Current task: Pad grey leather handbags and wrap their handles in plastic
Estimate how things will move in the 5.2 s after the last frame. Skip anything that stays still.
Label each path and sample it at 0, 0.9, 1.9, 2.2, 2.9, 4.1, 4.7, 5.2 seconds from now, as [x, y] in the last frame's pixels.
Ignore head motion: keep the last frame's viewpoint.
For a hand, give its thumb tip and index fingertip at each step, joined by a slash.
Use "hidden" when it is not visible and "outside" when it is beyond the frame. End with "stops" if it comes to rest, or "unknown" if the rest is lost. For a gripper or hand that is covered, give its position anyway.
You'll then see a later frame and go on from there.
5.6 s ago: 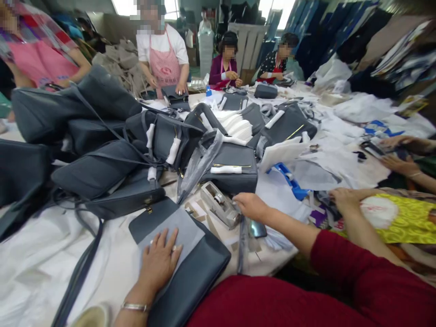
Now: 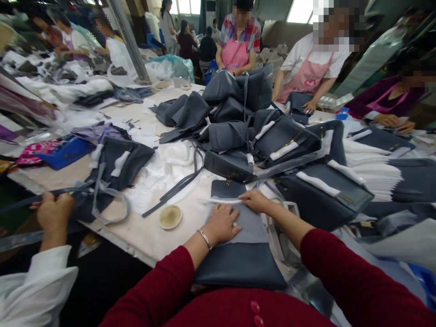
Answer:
grey leather handbag with buckle flap: [237, 243] [237, 243] [232, 202] [232, 200] [238, 250] stops
translucent padding sheet: [242, 225] [242, 225] [242, 225] [242, 225] [242, 225] [225, 239] [233, 238] [232, 233]
narrow white foam strip: [226, 201] [232, 204] [228, 210] [231, 210] hidden hidden hidden hidden
left hand: [243, 229]/[240, 213] [241, 226]/[236, 206] [236, 230]/[231, 215] [235, 228]/[231, 216] [235, 237]/[236, 219] [217, 238]/[218, 233] [215, 224]/[207, 217] [220, 223]/[213, 216]
right hand: [244, 201]/[238, 200] [253, 199]/[250, 202] [228, 191]/[227, 186] unknown

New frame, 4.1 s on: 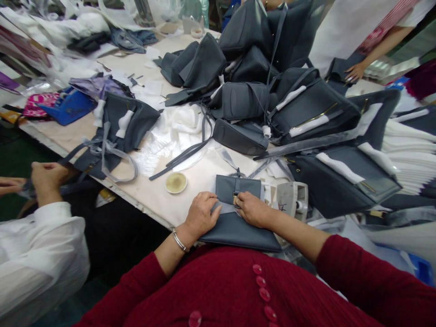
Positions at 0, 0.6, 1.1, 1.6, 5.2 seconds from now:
grey leather handbag with buckle flap: [238, 220] [239, 220] [238, 221] [237, 221] outside
translucent padding sheet: [226, 209] [235, 209] [234, 205] [226, 208] hidden
left hand: [219, 207]/[220, 203] [219, 194]/[211, 187] [224, 194]/[216, 187] unknown
right hand: [235, 210]/[236, 206] [252, 204]/[246, 198] [242, 198]/[237, 196] [241, 215]/[236, 210] outside

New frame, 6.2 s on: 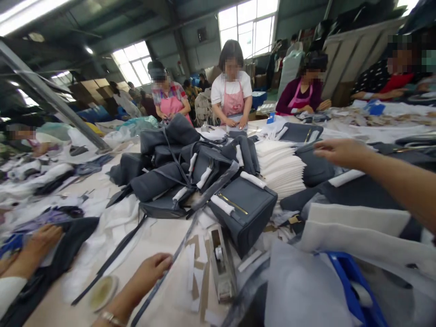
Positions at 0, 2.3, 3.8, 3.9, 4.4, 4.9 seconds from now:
grey leather handbag with gold zipper and wrapped straps: [54, 256] [54, 256] [89, 298] [79, 298] outside outside

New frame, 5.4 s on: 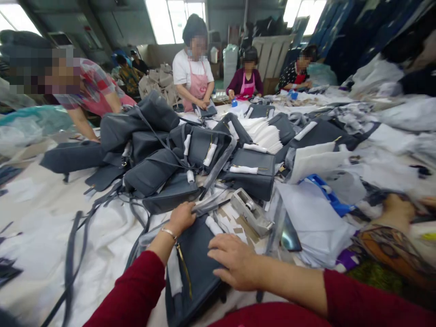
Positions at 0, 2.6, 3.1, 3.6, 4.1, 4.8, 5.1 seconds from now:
grey leather handbag with gold zipper and wrapped straps: [198, 265] [213, 279] [216, 285] [216, 283] [217, 279] [212, 290] [214, 290]
white foam sheet: hidden [172, 255] [201, 260] [199, 255] [205, 245] [200, 259] [200, 256]
left hand: [196, 215]/[196, 207] [153, 281]/[149, 272] [187, 275]/[189, 267] [175, 267]/[177, 273] [180, 285]/[176, 285] [172, 282]/[169, 282] [174, 279]/[172, 296]
right hand: [218, 277]/[212, 263] [221, 241]/[222, 231] [232, 246]/[227, 244] [221, 238]/[216, 220] [225, 234]/[230, 236] [223, 244]/[222, 244] [222, 240]/[224, 234]

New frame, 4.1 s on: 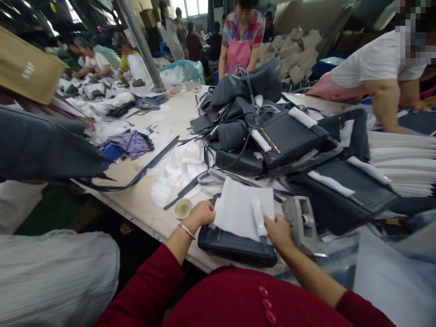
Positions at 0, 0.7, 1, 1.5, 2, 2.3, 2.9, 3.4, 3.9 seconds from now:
white foam sheet: [243, 209] [235, 213] [236, 212] [233, 220] [232, 219] [233, 216] [232, 221] [233, 216] [240, 218]
left hand: [215, 215]/[212, 213] [213, 209]/[210, 208] [214, 209]/[209, 216] [208, 208]/[207, 214] [210, 209]/[209, 212] [214, 223]/[209, 216] [207, 236]/[200, 237] [216, 224]/[214, 223] [223, 223]/[220, 223]
right hand: [264, 216]/[266, 221] [258, 220]/[256, 220] [259, 217]/[262, 215] [261, 229]/[267, 233] [262, 233]/[262, 234] [263, 231]/[258, 228] [258, 235]/[258, 238] [258, 227]/[255, 229] [275, 215]/[272, 209]

